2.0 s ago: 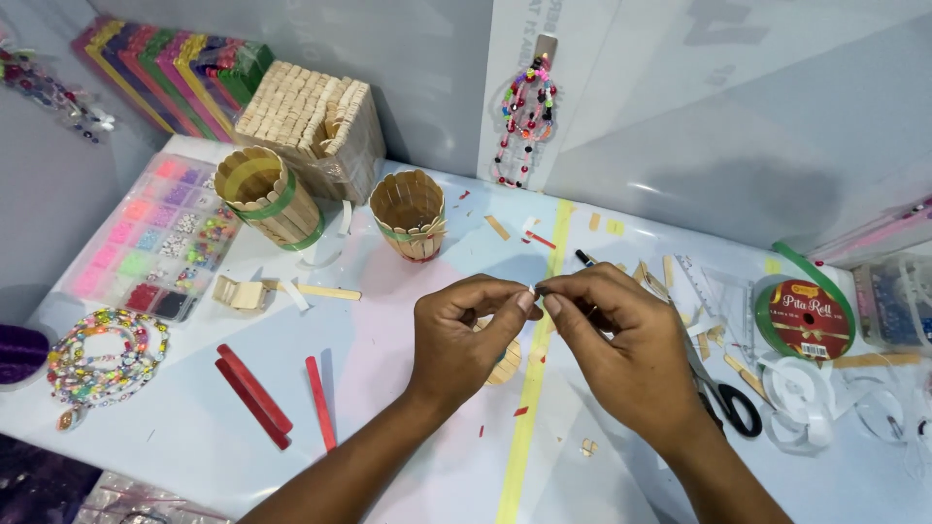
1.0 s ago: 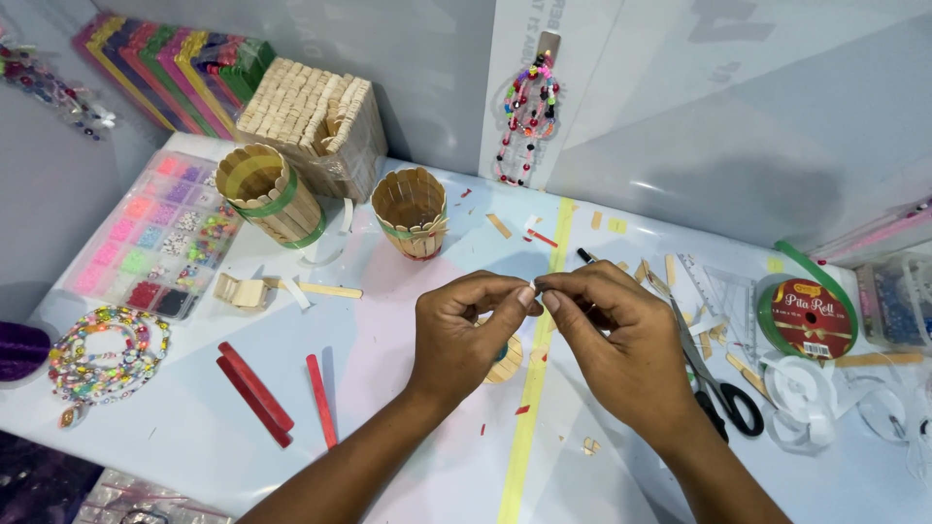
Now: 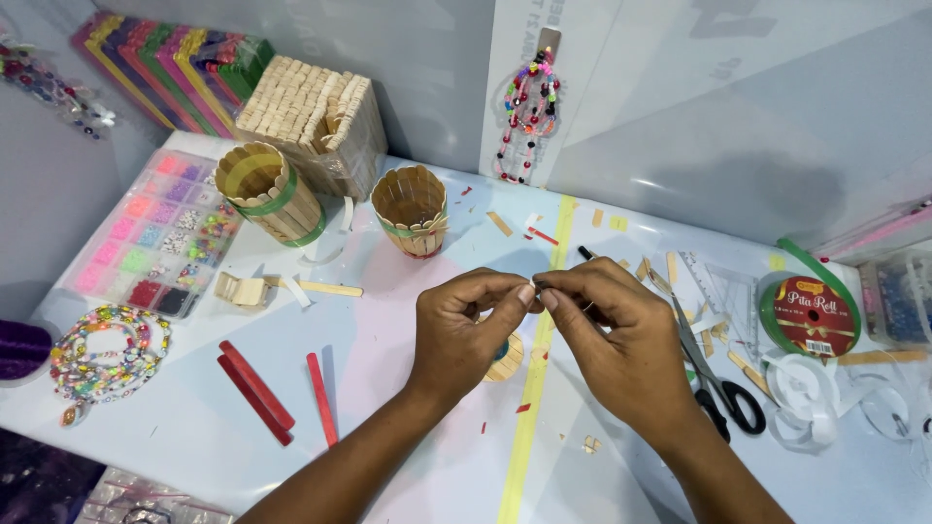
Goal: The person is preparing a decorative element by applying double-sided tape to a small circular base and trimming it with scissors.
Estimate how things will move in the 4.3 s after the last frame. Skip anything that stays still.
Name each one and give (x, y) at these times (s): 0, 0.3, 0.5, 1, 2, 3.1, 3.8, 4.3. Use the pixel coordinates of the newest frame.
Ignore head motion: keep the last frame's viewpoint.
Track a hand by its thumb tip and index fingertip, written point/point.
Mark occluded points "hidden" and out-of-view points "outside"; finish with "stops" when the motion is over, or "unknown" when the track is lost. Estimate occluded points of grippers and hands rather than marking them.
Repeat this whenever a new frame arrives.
yellow utility knife: (585, 310) (588, 316) (589, 316) (588, 323) (598, 310) (606, 306) (599, 313) (597, 312)
left hand: (528, 292)/(536, 294) (529, 291)/(537, 295) (530, 291)/(540, 296) (530, 291)/(540, 292) (549, 307)/(554, 301) (554, 312)/(546, 277) (545, 310)/(538, 279) (540, 303)/(539, 283)
right hand: (546, 296)/(534, 283) (547, 297)/(535, 280) (545, 299)/(536, 278) (548, 297)/(539, 278) (559, 289)/(556, 294) stops

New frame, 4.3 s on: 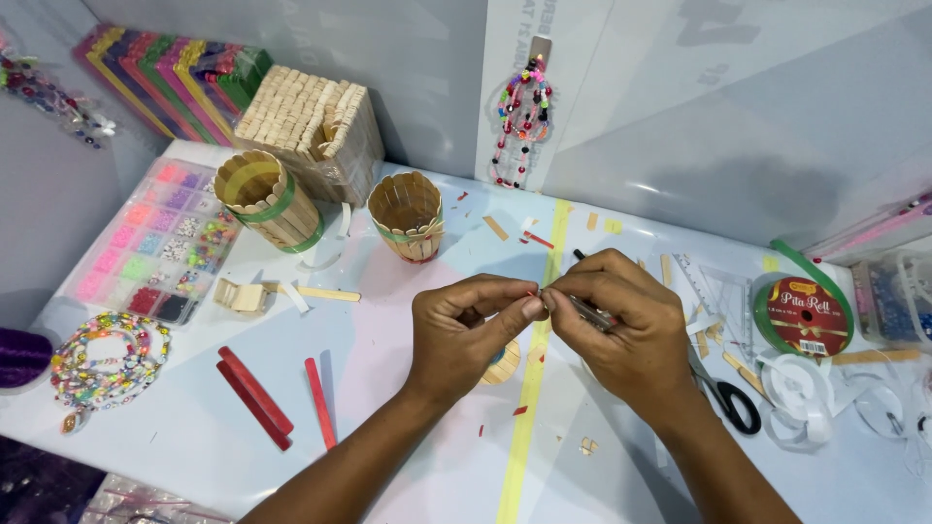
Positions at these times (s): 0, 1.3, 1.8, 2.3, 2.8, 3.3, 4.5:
yellow utility knife: (590, 313) hidden (697, 489) stops
small red stick piece: (536, 294) (543, 303) (541, 313) (536, 309) (548, 307) (555, 303) (565, 326)
left hand: (535, 305)/(534, 285) (529, 306)/(538, 285) (528, 312)/(544, 296) (528, 311)/(546, 293) (545, 312)/(534, 286) (544, 310)/(547, 305) (549, 323)/(562, 315)
right hand: (546, 287)/(546, 293) (580, 402)/(586, 412) (545, 334)/(558, 317) (547, 316)/(557, 310) (578, 294)/(577, 300) (564, 300)/(559, 298) (568, 335)/(572, 327)

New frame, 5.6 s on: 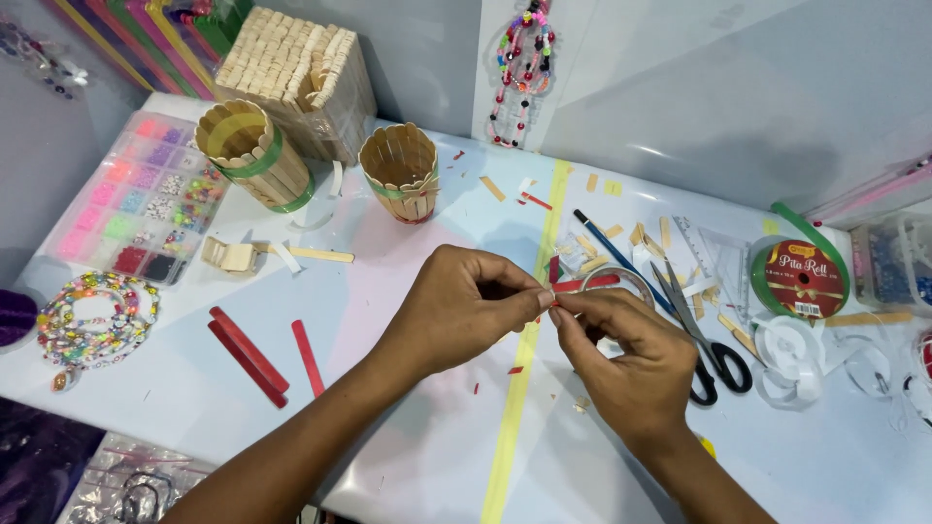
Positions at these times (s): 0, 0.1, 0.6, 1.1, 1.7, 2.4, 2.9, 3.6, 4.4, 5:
small red stick piece: (553, 303) (552, 304) (538, 305) (541, 300) (527, 313) (505, 326) stops
left hand: (551, 295)/(549, 306) (548, 296)/(546, 305) (530, 303)/(532, 315) (530, 280)/(534, 304) (482, 312)/(516, 278) (490, 339)/(504, 307) stops
right hand: (555, 310)/(557, 299) (556, 313)/(557, 302) (540, 310)/(545, 304) (549, 303)/(554, 302) (535, 323)/(534, 318) (512, 337)/(513, 333) (512, 336)/(513, 333) (533, 334)/(528, 322) (517, 337)/(511, 327) (524, 336)/(517, 326)

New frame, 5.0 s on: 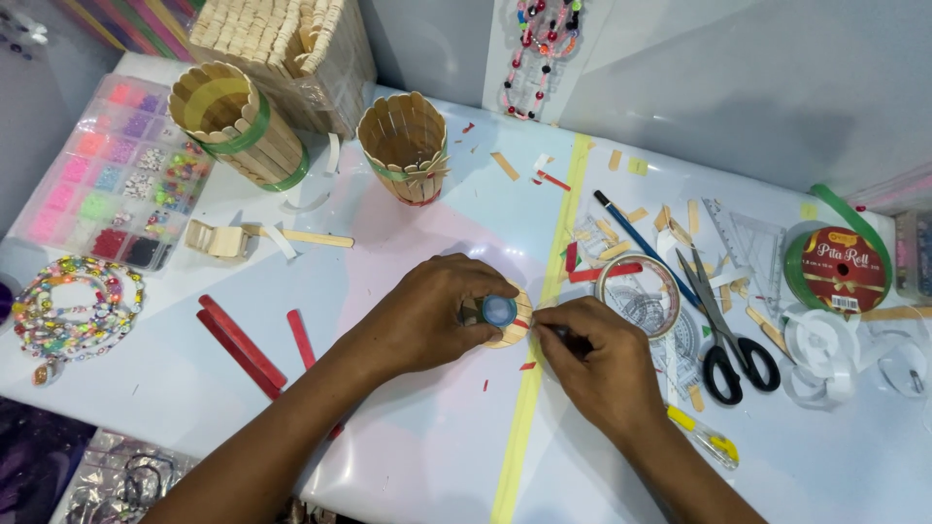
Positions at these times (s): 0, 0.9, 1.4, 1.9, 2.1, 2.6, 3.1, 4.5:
round wooden craft base with blue centre: (499, 313) (500, 313) (522, 312) (550, 294) (558, 292) (553, 286) (550, 279) (517, 255)
left hand: (499, 337)/(520, 298) (497, 337)/(520, 299) (517, 337)/(535, 290) (529, 301)/(512, 207) (530, 297)/(540, 246) (529, 309)/(542, 227) (544, 307)/(533, 222) (520, 283)/(513, 233)
right hand: (540, 332)/(533, 320) (558, 325)/(543, 306) (548, 322)/(541, 334) (563, 312)/(555, 324) (568, 310)/(559, 323) (562, 312)/(551, 315) (559, 310)/(537, 313) (530, 375)/(526, 372)

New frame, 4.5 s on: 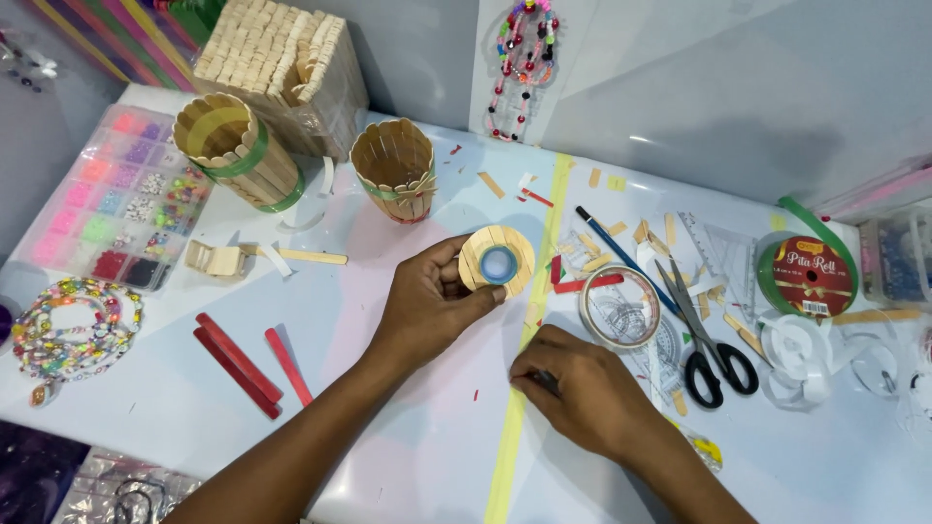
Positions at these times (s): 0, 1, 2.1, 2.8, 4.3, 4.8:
round wooden craft base with blue centre: (497, 262) (507, 273) (522, 287) (516, 282) (517, 284) (524, 290)
small red stick offcut: hidden (572, 312) (536, 314) (528, 316) (531, 316) (534, 322)
left hand: (506, 293)/(499, 246) (511, 307)/(505, 250) (526, 321)/(520, 259) (525, 318)/(523, 267) (527, 321)/(523, 257) (528, 326)/(523, 259)
right hand: (519, 383)/(515, 380) (583, 306)/(570, 301) (548, 326)/(547, 312) (536, 323)/(537, 310) (566, 309)/(567, 292) (543, 323)/(556, 289)

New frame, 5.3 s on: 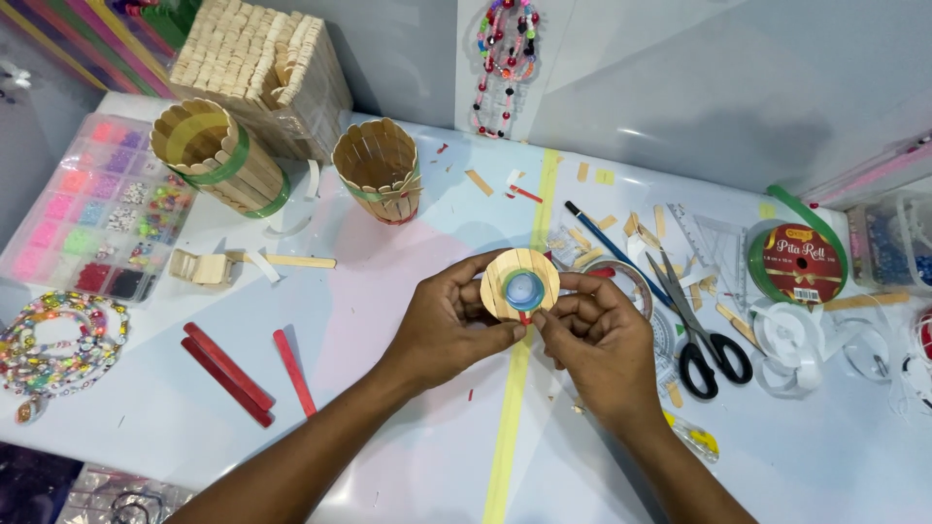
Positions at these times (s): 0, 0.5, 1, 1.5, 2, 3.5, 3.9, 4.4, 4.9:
round wooden craft base with blue centre: (520, 287) (514, 287) (511, 283) (511, 282) (514, 281) (512, 281) (504, 278) (494, 283) (497, 291)
small red stick offcut: (524, 317) (524, 320) (523, 317) (517, 311) (519, 312) (516, 311) (509, 303) hidden hidden
left hand: (525, 331)/(516, 259) (520, 326)/(510, 258) (518, 324)/(508, 253) (520, 324)/(509, 253) (517, 319)/(514, 259) (517, 319)/(515, 257) (512, 317)/(500, 243) (504, 317)/(495, 239) (478, 323)/(486, 253)
right hand: (537, 317)/(553, 282) (551, 307)/(546, 285) (553, 309)/(556, 294) (529, 323)/(527, 307) (533, 319)/(530, 308) (544, 320)/(537, 312) (575, 307)/(567, 299) (590, 292)/(578, 286) (578, 305)/(582, 291)

